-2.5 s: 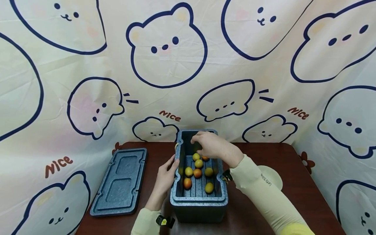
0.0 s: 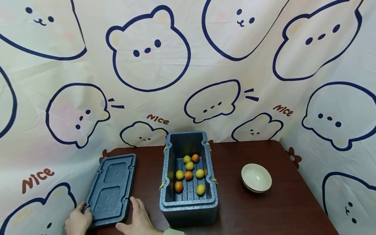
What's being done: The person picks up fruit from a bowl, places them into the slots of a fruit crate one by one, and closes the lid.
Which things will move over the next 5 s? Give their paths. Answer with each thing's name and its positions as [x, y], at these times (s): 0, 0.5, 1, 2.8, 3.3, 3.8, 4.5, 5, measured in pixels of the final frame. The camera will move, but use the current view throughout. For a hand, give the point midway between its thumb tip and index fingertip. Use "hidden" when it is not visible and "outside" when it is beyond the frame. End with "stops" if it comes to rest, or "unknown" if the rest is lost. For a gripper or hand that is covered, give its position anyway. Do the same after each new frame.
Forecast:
blue-gray foam crate lid: [112, 187] [116, 188] [122, 189] [112, 178] [118, 164] [146, 152] [174, 148] [183, 148]
left hand: [81, 207] [82, 209] [90, 212] [74, 202] [79, 184] [112, 169] [143, 160] [154, 158]
right hand: [120, 210] [122, 213] [128, 210] [127, 192] [137, 177] [165, 166] [196, 154] [206, 152]

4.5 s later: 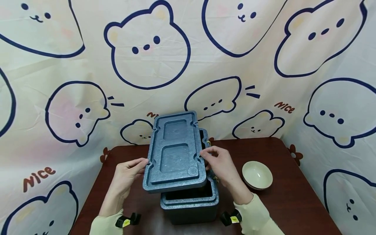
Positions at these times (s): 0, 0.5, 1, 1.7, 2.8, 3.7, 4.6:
blue-gray foam crate lid: [175, 147] [185, 147] [184, 136] [185, 132] [186, 153] [188, 159] [188, 159]
left hand: [143, 158] [155, 157] [154, 149] [145, 138] [158, 147] [159, 153] [160, 155]
right hand: [197, 153] [207, 150] [207, 139] [210, 131] [206, 144] [207, 151] [206, 152]

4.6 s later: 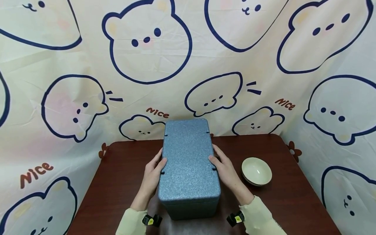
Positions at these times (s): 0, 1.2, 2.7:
left hand: [161, 152] [162, 152] [162, 126]
right hand: [207, 149] [208, 150] [204, 124]

